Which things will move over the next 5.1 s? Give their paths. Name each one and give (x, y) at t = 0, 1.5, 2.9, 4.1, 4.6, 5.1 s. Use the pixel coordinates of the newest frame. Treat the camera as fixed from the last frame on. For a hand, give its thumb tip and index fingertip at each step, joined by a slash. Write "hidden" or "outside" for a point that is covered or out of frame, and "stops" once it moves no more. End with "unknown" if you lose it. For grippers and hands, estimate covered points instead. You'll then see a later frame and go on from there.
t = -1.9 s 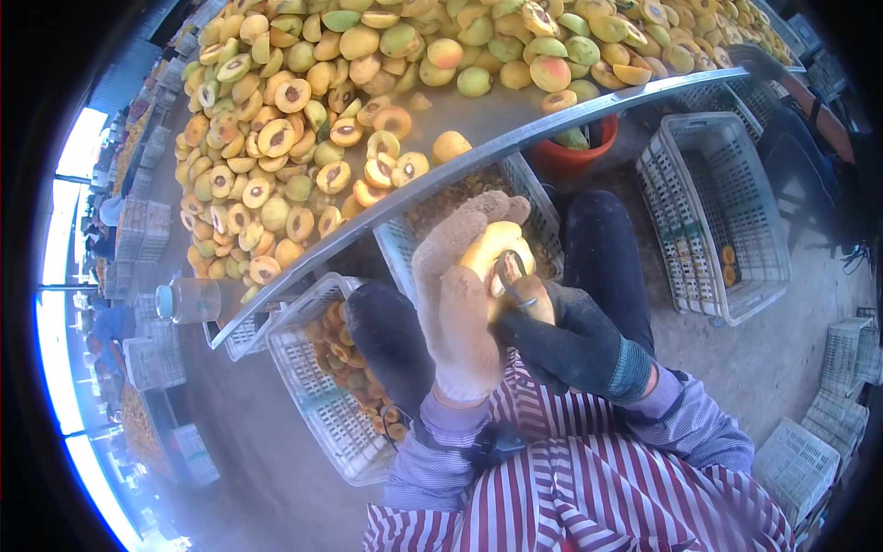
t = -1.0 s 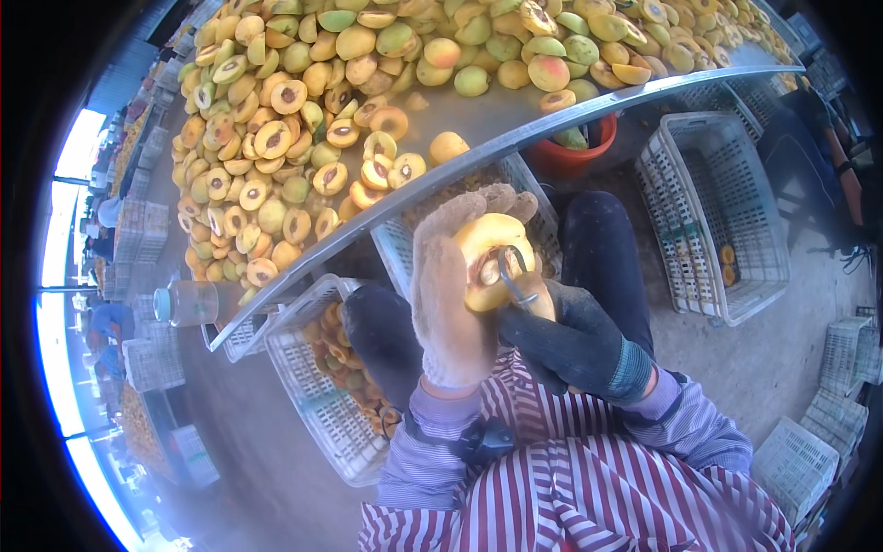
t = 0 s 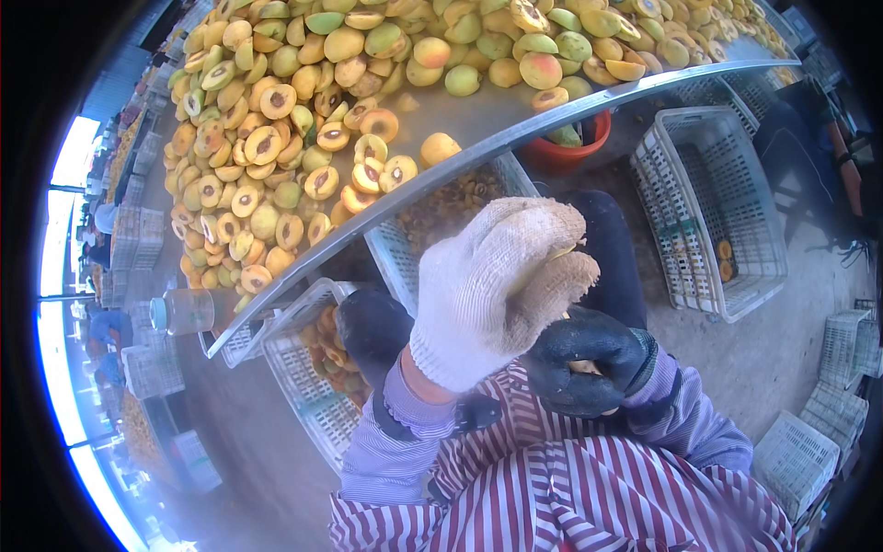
pitting knife with wooden handle: (574, 356) (492, 296) (515, 275) (528, 311) (500, 311) (520, 291)
yellow peach half: (367, 175) (367, 175) (478, 234) (521, 269) (486, 268) hidden
left hand: (570, 243)/(570, 218) (362, 203)/(343, 193) (468, 234)/(467, 196) (464, 230)/(527, 220) (406, 219)/(480, 219) (314, 279)/(305, 276)
right hand: (544, 328)/(561, 387) (483, 312)/(472, 336) (488, 300)/(480, 314) (522, 317)/(532, 370) (502, 321)/(518, 370) (523, 310)/(535, 347)

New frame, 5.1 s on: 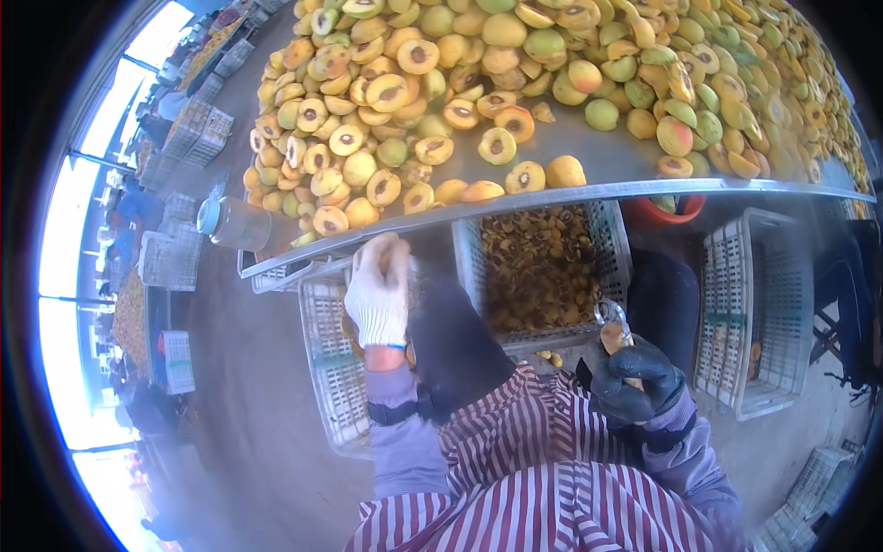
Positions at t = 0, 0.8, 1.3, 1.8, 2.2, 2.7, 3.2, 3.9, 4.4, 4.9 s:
pitting knife with wooden handle: (617, 337) (604, 316) (579, 332) (596, 366) (609, 393) hidden hidden hidden hidden hidden
yellow peach half: (481, 192) (460, 196) (549, 274) (577, 291) hidden hidden hidden (451, 283) (442, 276) (450, 266)
left hand: (406, 249)/(394, 242) (509, 199)/(505, 183) (533, 262)/(543, 243) (544, 290)/(573, 261) (608, 281)/(601, 273) (526, 306)/(544, 305) (484, 299)/(491, 297) (421, 273)/(451, 276) (412, 268)/(442, 272) (419, 256)/(448, 268)
right hand: (613, 355)/(611, 390) (589, 334)/(582, 352) (551, 350)/(543, 330) (562, 364)/(551, 351) (578, 353)/(577, 369) (532, 343)/(540, 356) (468, 308)/(479, 326) (398, 366)/(417, 378) (378, 375)/(396, 386) (375, 382)/(395, 393)

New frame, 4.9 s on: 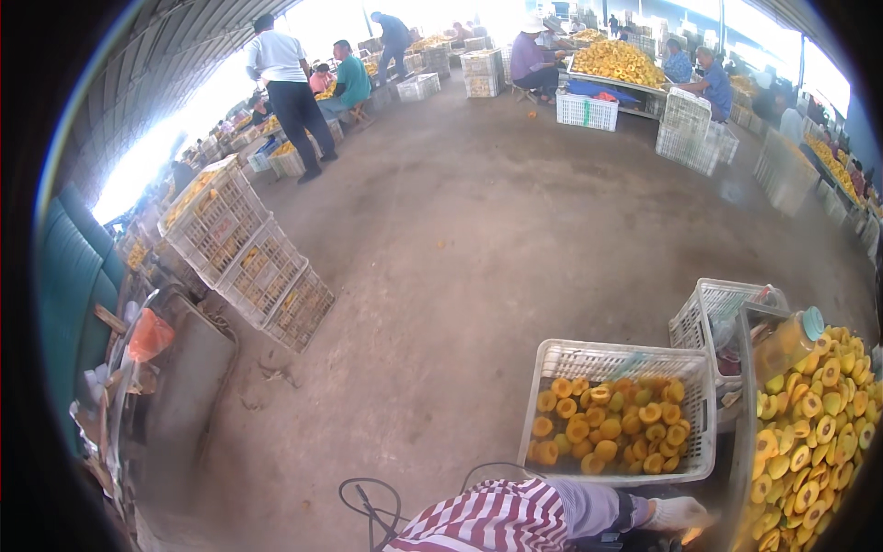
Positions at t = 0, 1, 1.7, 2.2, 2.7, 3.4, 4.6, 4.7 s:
yellow peach half: (693, 533) outside outside outside hidden hidden hidden hidden
left hand: (713, 516)/(691, 529) outside unknown
right hand: (658, 484)/(641, 498) outside outside outside outside outside outside outside

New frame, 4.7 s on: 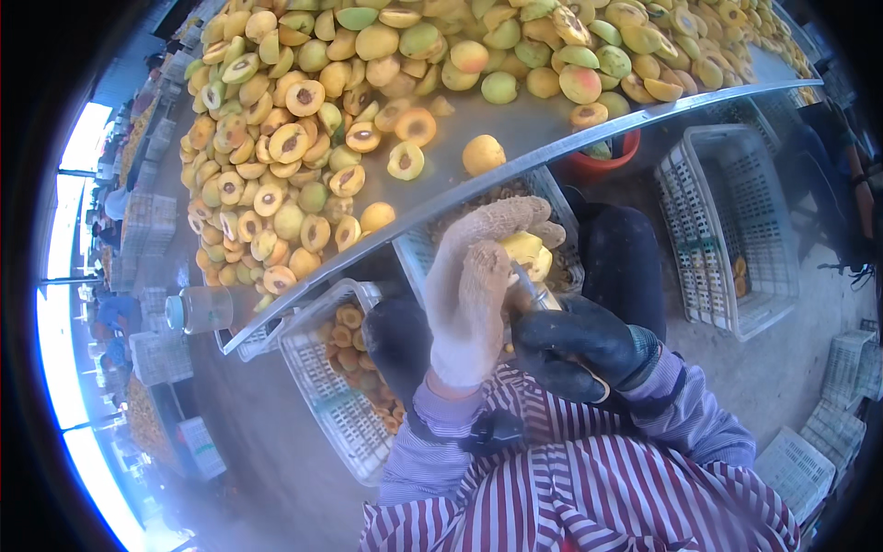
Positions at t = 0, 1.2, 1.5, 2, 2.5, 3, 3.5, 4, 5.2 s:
pitting knife with wooden handle: (542, 302) (566, 307) (551, 321) (535, 306) (521, 308) (536, 280) (537, 285) (575, 271) (568, 326)
yellow peach half: (523, 257) (572, 266) (489, 260) hidden hidden hidden hidden hidden hidden
yellow peach half: (483, 155) (483, 155) (483, 155) (483, 155) (484, 146) (506, 219) (500, 255) (511, 270) (537, 301)
left hand: (504, 255)/(521, 213) (550, 234)/(582, 234) (425, 217)/(486, 213) (471, 171)/(462, 149) (487, 161)/(478, 121) (523, 218)/(511, 174) (443, 226)/(495, 205) (502, 252)/(510, 214) (548, 323)/(528, 257)
right hand: (529, 320)/(528, 363) (565, 313)/(566, 356) (541, 328)/(543, 374) (524, 322)/(519, 356) (497, 321)/(505, 342) (523, 309)/(521, 291) (523, 325)/(515, 300) (547, 300)/(537, 298) (548, 351)/(546, 378)

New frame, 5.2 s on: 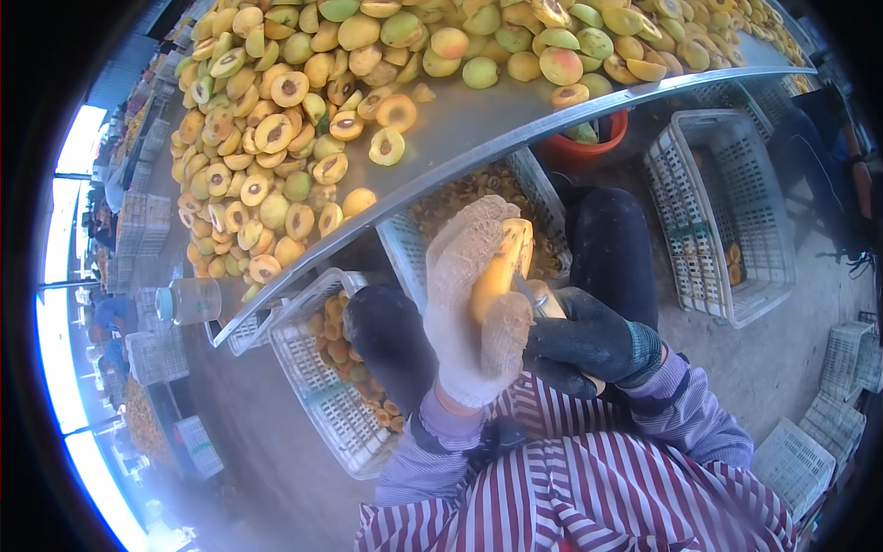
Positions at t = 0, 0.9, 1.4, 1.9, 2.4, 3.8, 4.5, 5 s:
pitting knife with wooden handle: (544, 302) (555, 308) (556, 313) (555, 316) (565, 303) (643, 214) (636, 209) (623, 202)
yellow peach half: (502, 269) (548, 259) (567, 260) (560, 263) (408, 258) hidden hidden hidden
left hand: (516, 294)/(493, 225) (560, 237)/(558, 227) (569, 264)/(566, 216) (530, 238)/(567, 224) (369, 241)/(409, 212) (312, 98)/(283, 97) (278, 175)/(254, 172) (335, 182)/(318, 169)
right hand: (521, 328)/(523, 358) (547, 317)/(578, 369) (567, 315)/(558, 360) (565, 327)/(561, 372) (562, 318)/(565, 363) (629, 217)/(629, 238) (629, 212)/(629, 237) (616, 206)/(617, 232)

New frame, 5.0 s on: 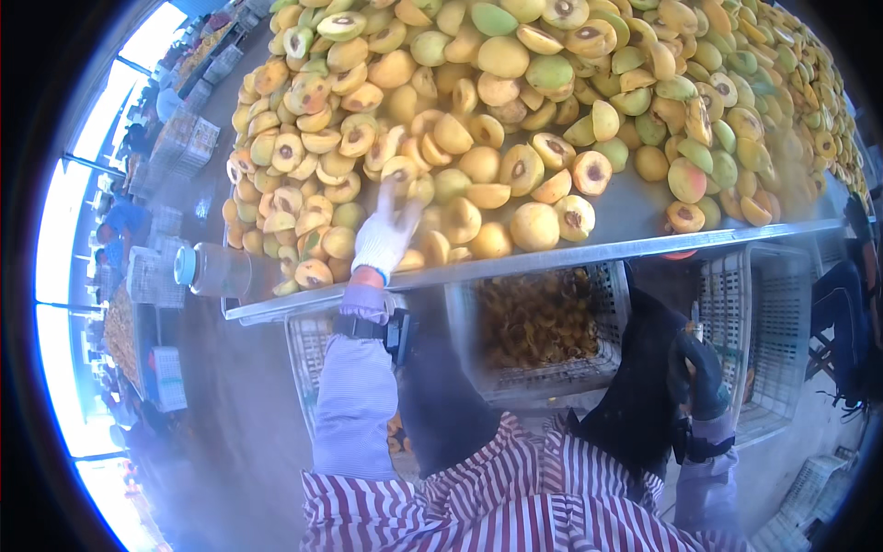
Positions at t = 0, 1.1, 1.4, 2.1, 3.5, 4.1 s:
pitting knife with wooden handle: (693, 334) (691, 328) (688, 322) (601, 420) (624, 436) (621, 429)
yellow peach half: hidden (470, 192) (393, 189) (496, 370) hidden hidden
left hand: (419, 204)/(402, 180) (456, 180)/(440, 169) (412, 196)/(392, 181) (482, 360)/(510, 322) (641, 391)/(636, 376) (655, 390)/(634, 373)
right hand: (686, 336)/(677, 359) (682, 327)/(676, 348) (679, 321)/(673, 336) (577, 435)/(573, 429) (608, 435)/(611, 479) (617, 412)/(606, 451)

